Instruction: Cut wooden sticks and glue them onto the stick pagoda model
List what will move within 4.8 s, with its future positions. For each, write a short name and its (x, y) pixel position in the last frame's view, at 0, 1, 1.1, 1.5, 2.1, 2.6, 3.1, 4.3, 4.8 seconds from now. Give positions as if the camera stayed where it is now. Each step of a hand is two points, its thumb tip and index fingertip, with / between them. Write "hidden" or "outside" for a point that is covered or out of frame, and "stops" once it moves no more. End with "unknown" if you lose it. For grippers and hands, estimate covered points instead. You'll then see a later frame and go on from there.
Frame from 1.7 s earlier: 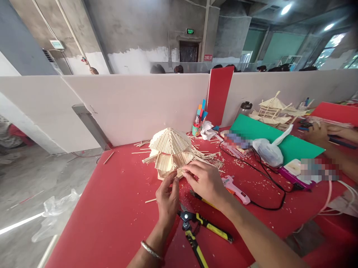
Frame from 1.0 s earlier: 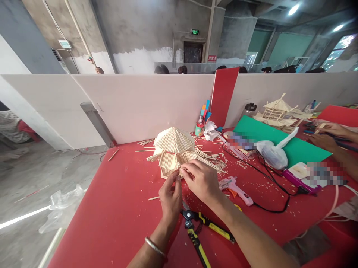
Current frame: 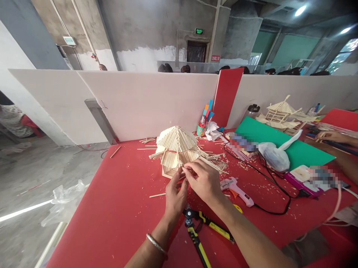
short wooden stick piece: (182, 165) (175, 167) (175, 167) (176, 167) (176, 167) (176, 166) (175, 166) hidden hidden
left hand: (187, 176)/(186, 168) (187, 176)/(184, 169) (188, 177)/(186, 171) (189, 178)/(188, 172) (188, 179)/(187, 174) (189, 180)/(188, 175) (189, 180)/(188, 173) (187, 178)/(181, 168) (189, 178)/(184, 169)
right hand: (187, 168)/(184, 168) (181, 169)/(178, 169) (179, 168)/(177, 168) (180, 168)/(179, 167) (180, 168)/(179, 168) (180, 168)/(179, 168) (180, 168)/(178, 168) (216, 167)/(216, 168) (210, 168)/(212, 164)

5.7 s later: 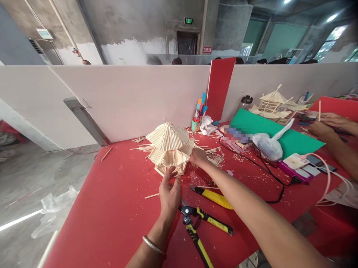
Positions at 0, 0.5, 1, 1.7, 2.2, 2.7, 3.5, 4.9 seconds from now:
left hand: (179, 174)/(175, 167) (164, 176)/(165, 174) (156, 173)/(157, 171) (167, 186)/(164, 189) (166, 179)/(167, 181) (186, 177)/(188, 176) (209, 161)/(216, 155) (201, 174)/(204, 169)
right hand: (186, 158)/(188, 154) (190, 165)/(192, 161) (191, 212)/(191, 209) outside/(201, 217) (195, 260)/(196, 215) unknown

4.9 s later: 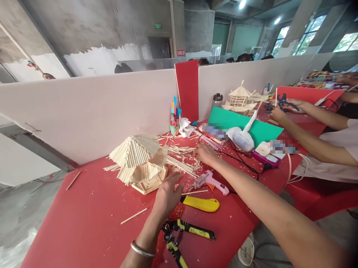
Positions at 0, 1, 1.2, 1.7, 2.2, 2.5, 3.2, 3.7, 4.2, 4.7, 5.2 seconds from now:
black and yellow cutting pliers: (176, 233) (176, 233) (176, 233) (176, 233) (176, 233) (176, 233) (176, 233) (176, 233) (178, 237) (183, 229) (179, 229)
short wooden stick piece: hidden hidden hidden hidden hidden (177, 174) (168, 196) (162, 199) (154, 198) (142, 199) (146, 196)
left hand: (181, 183)/(184, 176) (163, 197)/(167, 194) (163, 197)/(168, 195) (164, 198)/(169, 195) (165, 198)/(170, 196) (168, 197)/(171, 195) (168, 199)/(168, 201) (165, 200)/(163, 202) (157, 200)/(157, 202) (145, 200)/(146, 201) (148, 201)/(148, 199)
right hand: (193, 157)/(194, 152) (186, 163)/(186, 158) (183, 164)/(183, 159) (185, 163)/(186, 158) (182, 164)/(183, 159) (179, 169)/(179, 172) (170, 198)/(170, 199) outside/(174, 221) outside/(182, 223) (210, 262)/(189, 212) outside/(174, 254)

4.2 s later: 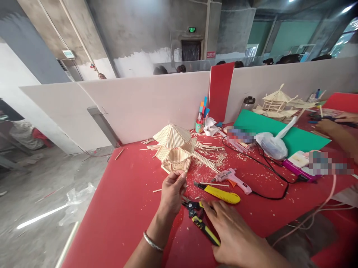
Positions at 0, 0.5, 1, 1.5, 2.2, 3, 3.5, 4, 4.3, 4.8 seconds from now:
black and yellow cutting pliers: (196, 213) (201, 208) (204, 199) (202, 201) (196, 196) (197, 194) (197, 194) (198, 194) (202, 195) (202, 192)
short wooden stick piece: (184, 173) (175, 171) (178, 170) (182, 172) (182, 173) (184, 173) (183, 173) (183, 173) (183, 175) (179, 173)
left hand: (187, 173)/(185, 177) (179, 171)/(177, 174) (181, 172)/(178, 173) (185, 173)/(181, 173) (186, 176)/(185, 176) (188, 177)/(185, 179) (187, 177)/(185, 179) (189, 178)/(185, 179) (186, 176)/(183, 179) (183, 173)/(180, 174)
right hand: (220, 249)/(201, 203) (225, 237)/(208, 195) (229, 242)/(200, 212) (210, 235)/(197, 196) (207, 223)/(200, 182) (204, 217)/(198, 182) (206, 216)/(200, 182) (205, 214)/(200, 184) (205, 212)/(200, 182) (207, 213)/(206, 183)

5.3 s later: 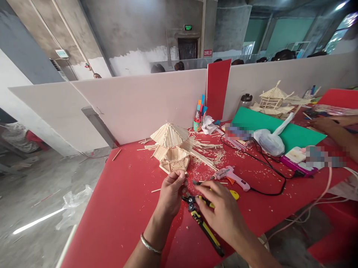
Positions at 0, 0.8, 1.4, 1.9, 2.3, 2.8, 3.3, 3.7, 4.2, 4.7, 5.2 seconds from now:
short wooden stick piece: (185, 173) (191, 175) (193, 177) (193, 176) (194, 179) (194, 178) (190, 175) (192, 177) (191, 178) (193, 179) (194, 181)
left hand: (187, 173)/(185, 177) (194, 177)/(192, 182) (195, 177)/(193, 182) (193, 176)/(192, 180) (195, 178)/(193, 183) (197, 178)/(194, 179) (192, 176)/(189, 179) (192, 178)/(190, 180) (193, 178)/(190, 181) (196, 181)/(195, 186) (197, 182)/(196, 188)
right hand: (200, 197)/(194, 189) (198, 176)/(189, 174) (199, 177)/(192, 176) (199, 179)/(193, 174) (199, 180)/(196, 180) (200, 180)/(196, 180) (199, 183)/(202, 198) (196, 180)/(192, 179) (200, 183)/(197, 185) (199, 180)/(194, 183) (198, 183)/(194, 183)

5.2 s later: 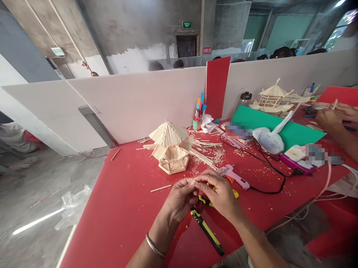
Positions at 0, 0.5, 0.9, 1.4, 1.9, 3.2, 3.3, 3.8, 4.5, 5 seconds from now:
pink hot glue gun: (231, 173) (231, 173) (228, 172) (231, 157) (200, 153) (183, 155) (183, 155) (196, 153) (199, 152) (200, 152)
short wooden stick piece: (194, 180) (194, 179) (190, 176) (185, 172) (172, 167) (180, 172) (182, 173) (179, 168) (170, 165) (164, 162)
left hand: (197, 182)/(196, 187) (199, 183)/(198, 183) (192, 176)/(190, 182) (186, 173)/(185, 179) (173, 169)/(174, 174) (184, 173)/(185, 178) (184, 173)/(186, 177) (180, 171)/(180, 175) (171, 167)/(172, 169) (166, 164)/(166, 168)
right hand: (198, 182)/(193, 182) (200, 185)/(191, 178) (239, 180)/(236, 175) (234, 168)/(233, 164) (197, 163)/(207, 158) (183, 169)/(187, 170) (184, 168)/(188, 170) (197, 163)/(199, 163) (195, 165)/(205, 157) (198, 163)/(205, 158)

